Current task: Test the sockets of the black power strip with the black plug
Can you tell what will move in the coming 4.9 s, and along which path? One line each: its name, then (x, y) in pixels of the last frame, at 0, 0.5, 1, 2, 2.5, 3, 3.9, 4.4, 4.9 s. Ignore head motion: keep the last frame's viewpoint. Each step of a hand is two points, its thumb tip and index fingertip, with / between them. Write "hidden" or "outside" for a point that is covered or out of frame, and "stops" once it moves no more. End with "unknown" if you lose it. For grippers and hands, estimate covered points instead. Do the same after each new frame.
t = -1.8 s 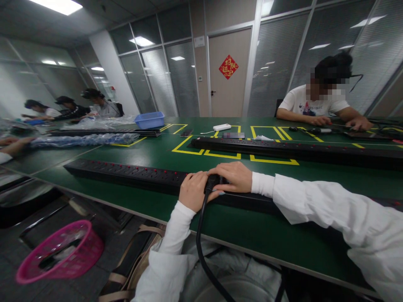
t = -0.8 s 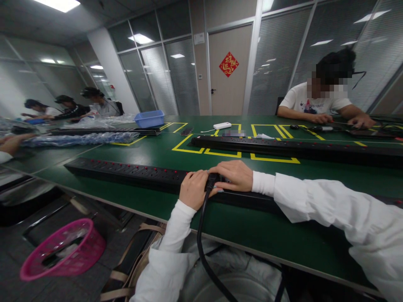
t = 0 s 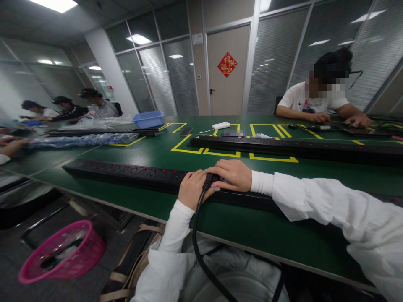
black plug with cable: (208, 180) (209, 180) (216, 175) (225, 183) (226, 183) (225, 185) (204, 181) stops
left hand: (216, 187)/(210, 175) (217, 187)/(211, 174) (222, 183)/(220, 173) (236, 196)/(228, 177) (238, 200)/(227, 176) (236, 197)/(224, 178) (212, 188)/(205, 177) stops
right hand: (214, 185)/(208, 172) (215, 185)/(209, 174) (221, 180)/(215, 171) (231, 188)/(224, 176) (235, 187)/(224, 175) (234, 187)/(222, 174) (208, 185)/(200, 173) stops

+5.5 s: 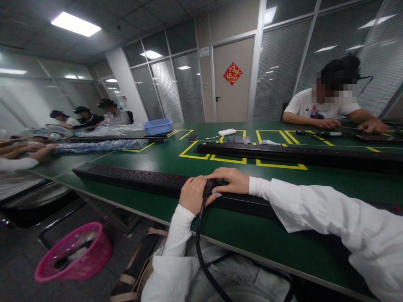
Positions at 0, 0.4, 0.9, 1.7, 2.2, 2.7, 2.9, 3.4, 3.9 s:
left hand: (217, 193)/(210, 182) (217, 193)/(211, 181) (216, 192)/(211, 181) (211, 193)/(211, 180) stops

